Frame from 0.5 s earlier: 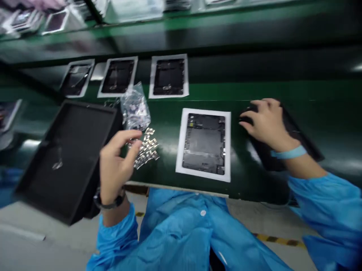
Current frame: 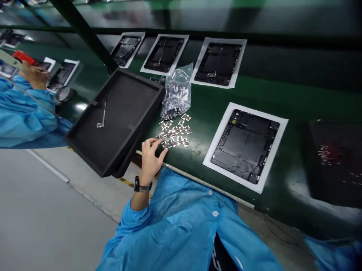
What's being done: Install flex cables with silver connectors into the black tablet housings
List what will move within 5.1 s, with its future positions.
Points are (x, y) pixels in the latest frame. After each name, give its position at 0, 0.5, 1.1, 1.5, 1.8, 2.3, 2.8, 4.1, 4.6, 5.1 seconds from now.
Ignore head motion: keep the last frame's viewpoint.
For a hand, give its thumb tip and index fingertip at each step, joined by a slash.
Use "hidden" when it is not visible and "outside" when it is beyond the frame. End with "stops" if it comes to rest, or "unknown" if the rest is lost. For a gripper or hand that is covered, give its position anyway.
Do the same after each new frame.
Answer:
thin flex cable: hidden hidden hidden hidden (170, 100) (190, 133) (199, 139) (202, 147) (217, 163) (214, 167)
small silver connector board: hidden hidden hidden (163, 141) (160, 140) (178, 135) (186, 143) (197, 146) (198, 144) (204, 146)
left hand: (166, 149)/(164, 140) (170, 145)/(171, 141) (165, 144)/(168, 143) (164, 143)/(167, 143) (155, 140)/(158, 138) (181, 134)/(179, 131) (188, 145)/(192, 142) (195, 149)/(200, 147) (195, 147)/(198, 139) (203, 145)/(202, 140)

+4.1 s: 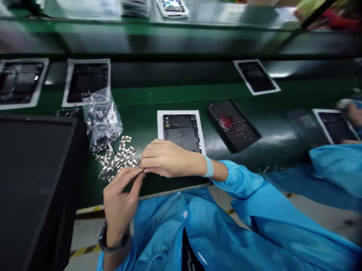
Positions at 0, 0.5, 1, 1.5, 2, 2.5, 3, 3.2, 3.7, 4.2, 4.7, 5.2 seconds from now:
thin flex cable: (147, 169) (168, 173) (169, 178) (169, 176) (184, 164) (195, 156) (190, 160) (190, 161) (190, 163) (189, 162) (190, 161) (186, 136)
small silver connector board: (141, 171) (143, 167) (151, 164) (151, 164) (164, 153) (187, 143) (187, 146) (187, 147) (188, 148) (191, 151) (189, 149) (173, 144)
left hand: (142, 174)/(145, 170) (142, 172)/(142, 161) (149, 165)/(147, 160) (148, 165)/(146, 161) (165, 156)/(161, 146) (188, 145)/(188, 139) (186, 147)/(189, 143) (186, 148)/(189, 144) (186, 149)/(191, 146) (190, 151)/(195, 147) (186, 149)/(189, 143) (179, 145)/(171, 133)
right hand: (144, 173)/(145, 170) (245, 129)/(242, 128) (230, 127)/(226, 127) (229, 120)/(227, 121) (238, 109)/(239, 108) (200, 138)/(199, 140) (195, 145)/(192, 147) (194, 146)/(192, 148) (196, 146)/(193, 149) (194, 151)/(194, 153) (198, 145)/(199, 145) (199, 149)/(197, 149)

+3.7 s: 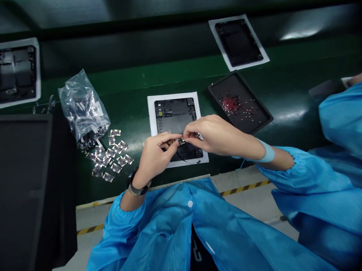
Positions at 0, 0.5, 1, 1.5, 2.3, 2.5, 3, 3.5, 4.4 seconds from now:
thin flex cable: (183, 158) (181, 158) (181, 158) (174, 126) (189, 123) (189, 124) (186, 124) (191, 127) (191, 131)
small silver connector board: (181, 141) (182, 145) (180, 143) (159, 138) (187, 144) (186, 145) (183, 146) (186, 146) (185, 152)
left hand: (179, 143)/(185, 138) (183, 145)/(188, 140) (178, 143)/(181, 136) (170, 139)/(161, 125) (193, 143)/(190, 140) (192, 144)/(190, 141) (191, 143)/(188, 140) (195, 144)/(191, 140) (197, 148)/(191, 145)
right hand: (190, 138)/(187, 141) (187, 145)/(187, 147) (192, 138)/(192, 137) (196, 140)/(194, 139) (195, 144)/(194, 148) (194, 145)/(194, 147) (196, 144)/(195, 146) (195, 147)/(195, 152) (194, 151)/(195, 153)

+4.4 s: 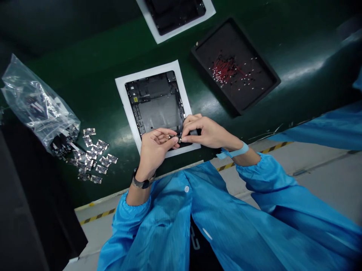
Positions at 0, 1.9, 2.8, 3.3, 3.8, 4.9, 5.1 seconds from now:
black tablet housing on white sheet: (158, 112) (89, 43) (72, 37) stops
black tablet housing on white sheet: (175, 12) (147, 33) (145, 144) stops
thin flex cable: (180, 114) (87, 36) stops
small silver connector board: (177, 139) (82, 62) stops
small silver connector board: hidden hidden hidden hidden (95, 191) (118, 171) (118, 171)
left hand: (181, 138)/(176, 135) outside (108, 161)/(100, 155) (97, 186)/(107, 180) (85, 197)/(100, 189) (117, 174)/(115, 167) (117, 174)/(116, 166)
right hand: (180, 141)/(182, 142) (174, 35)/(175, 42) (134, 153)/(131, 145) (83, 151)/(82, 156) (56, 171)/(63, 171) (110, 130)/(128, 127) (113, 128)/(129, 126)

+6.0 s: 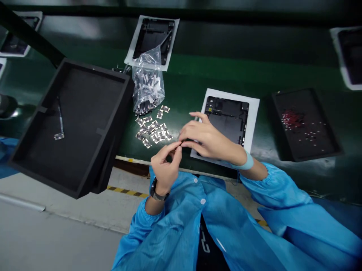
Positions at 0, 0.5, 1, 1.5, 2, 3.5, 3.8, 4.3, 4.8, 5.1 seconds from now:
thin flex cable: (191, 140) (197, 136) (195, 137) (195, 138) (193, 145) (195, 149) (196, 148) (199, 148) stops
small silver connector board: (180, 145) (180, 148) (180, 148) (180, 149) (181, 150) (182, 152) (183, 152) (186, 150) stops
left hand: (181, 148)/(182, 142) (181, 152)/(180, 145) (180, 152)/(179, 146) (181, 152)/(178, 145) (181, 155)/(179, 147) (183, 156)/(185, 152) (183, 156)/(184, 152) (187, 154)/(187, 149) (187, 155)/(189, 149) (187, 156)/(190, 151)
right hand: (183, 145)/(180, 144) (184, 147)/(185, 147) (184, 147)/(183, 148) (184, 149)/(182, 150) (186, 150)/(183, 151) (188, 152)/(185, 153) (189, 152)/(186, 154) (191, 151)/(187, 152) (192, 152)/(194, 151) (193, 152)/(193, 152)

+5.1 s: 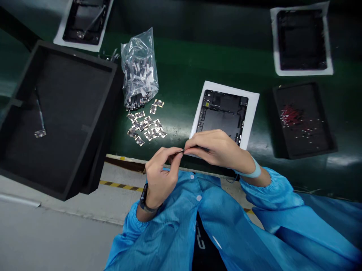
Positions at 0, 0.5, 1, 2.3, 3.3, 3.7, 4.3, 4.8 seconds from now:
thin flex cable: (192, 148) (192, 148) (191, 151) hidden (212, 126) (228, 135) (226, 131) (217, 135)
small silver connector board: (182, 151) (182, 151) (182, 153) (181, 140) (191, 110) (218, 116) (219, 118) (218, 121)
left hand: (180, 156)/(183, 151) (180, 156)/(183, 152) (180, 158)/(186, 152) (176, 143)/(178, 138) (195, 114)/(189, 104) (209, 121)/(206, 111) (217, 119)/(219, 112) (217, 122)/(222, 117)
right hand: (186, 152)/(187, 152) (185, 152)/(186, 151) (186, 152)/(185, 153) (266, 114)/(258, 107) (316, 100)/(310, 104) (312, 103)/(302, 105) (230, 118)/(227, 121) (226, 123)/(225, 128)

